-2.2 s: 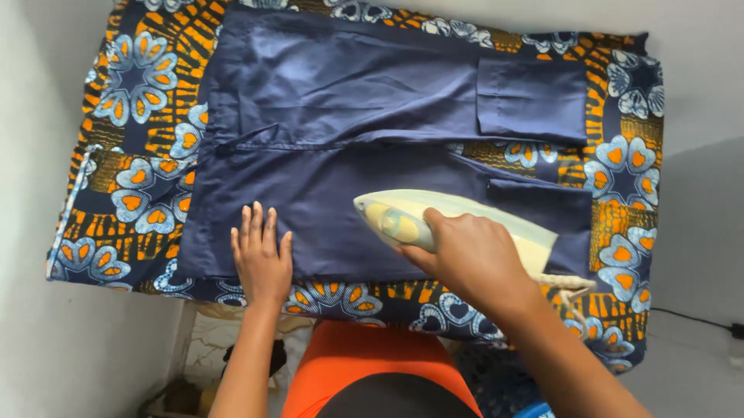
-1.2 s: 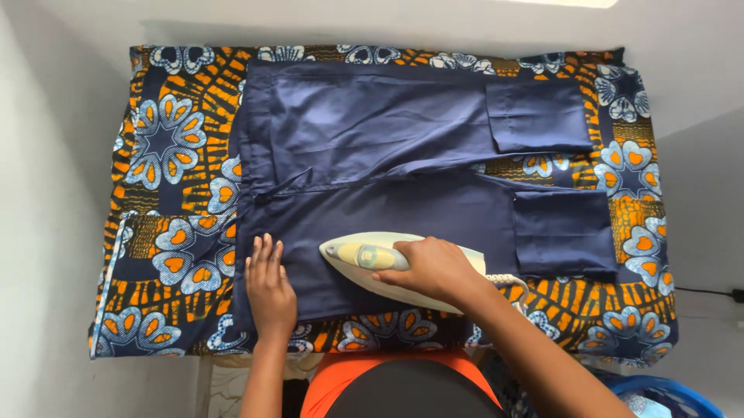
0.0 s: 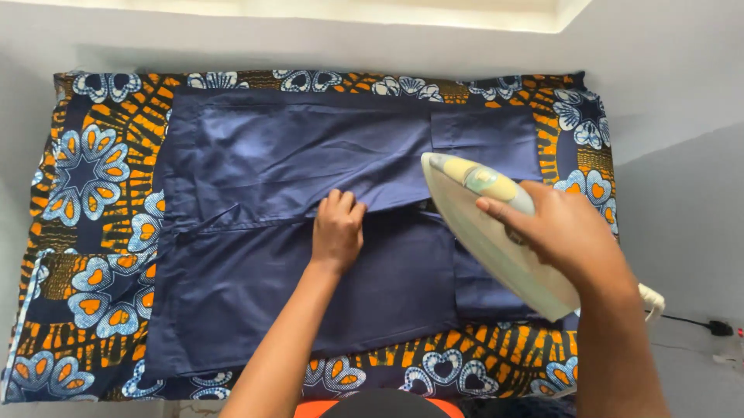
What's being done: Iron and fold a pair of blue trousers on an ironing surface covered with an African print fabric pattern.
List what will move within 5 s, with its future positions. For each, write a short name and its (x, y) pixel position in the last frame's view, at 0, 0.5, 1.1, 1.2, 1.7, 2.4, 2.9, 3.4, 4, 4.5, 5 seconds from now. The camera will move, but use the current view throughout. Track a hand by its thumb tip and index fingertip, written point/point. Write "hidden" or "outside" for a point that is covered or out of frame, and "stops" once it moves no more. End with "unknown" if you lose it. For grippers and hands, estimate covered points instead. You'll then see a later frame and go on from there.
cream and green clothes iron: (502, 232) (427, 146) (417, 132) (419, 133) (418, 153) (375, 159) (359, 171) (359, 177) (366, 178) (410, 183) (410, 160)
navy blue trousers: (343, 223) (309, 228) (316, 232) (322, 235) (315, 229) (326, 233) stops
left hand: (356, 217)/(362, 201) (252, 162)/(248, 152) (246, 122)/(246, 95) (252, 131)/(243, 107) (236, 114)/(235, 95) (316, 202)/(288, 168) (295, 201)/(276, 176) (293, 204)/(276, 178) stops
right hand: (482, 203)/(511, 214) (405, 124)/(431, 130) (398, 114)/(425, 120) (402, 118)/(429, 115) (401, 144)/(425, 125) (352, 134)/(384, 146) (333, 164)/(363, 145) (332, 166)/(371, 166) (340, 159)/(374, 165) (393, 146)/(415, 167) (402, 119)/(422, 146)

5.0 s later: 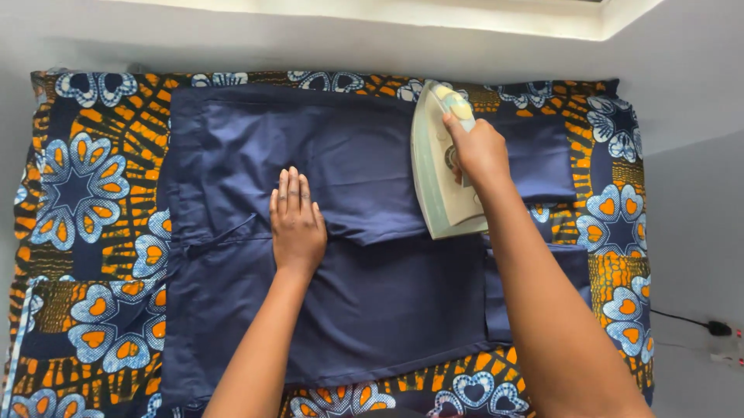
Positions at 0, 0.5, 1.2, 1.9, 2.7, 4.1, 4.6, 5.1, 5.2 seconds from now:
cream and green clothes iron: (449, 160) (443, 211) (408, 235) (389, 255) (410, 257) (377, 200) (404, 185) (400, 180) (411, 170)
left hand: (316, 204)/(299, 175) (314, 204)/(299, 175) (306, 205)/(284, 177) (272, 214)/(280, 177) (273, 215)/(277, 180) (272, 182)/(265, 162) (286, 183)/(264, 147) (312, 193)/(284, 152) (314, 192)/(284, 151)
right hand: (446, 116)/(461, 145) (434, 176)/(453, 197) (399, 233)/(416, 211) (367, 248)/(395, 228) (394, 252)/(419, 243) (359, 212)/(377, 181) (397, 187)/(406, 167) (394, 184)/(408, 162) (397, 166)/(416, 150)

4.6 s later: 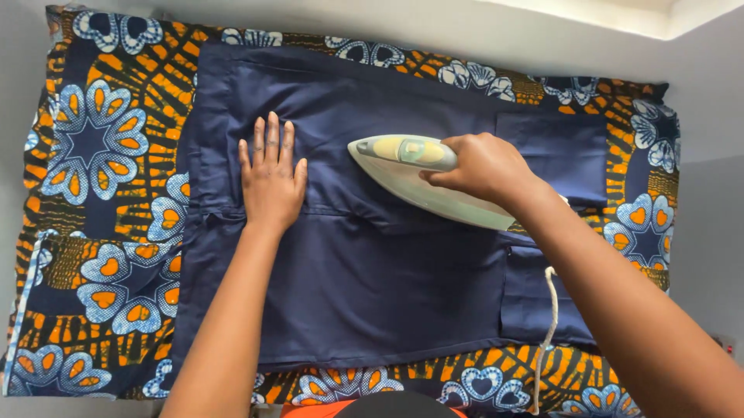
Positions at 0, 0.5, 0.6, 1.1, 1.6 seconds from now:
cream and green clothes iron: (430, 178) (426, 172) (439, 163) (439, 153) (442, 156)
left hand: (306, 161)/(288, 121) (332, 175)/(307, 129) (334, 174)/(308, 128) (336, 169)/(311, 123) (337, 176)/(313, 129)
right hand: (423, 180)/(434, 159) (421, 175)/(436, 154) (426, 157)/(447, 143) (433, 140)/(454, 135) (439, 142)/(454, 139)

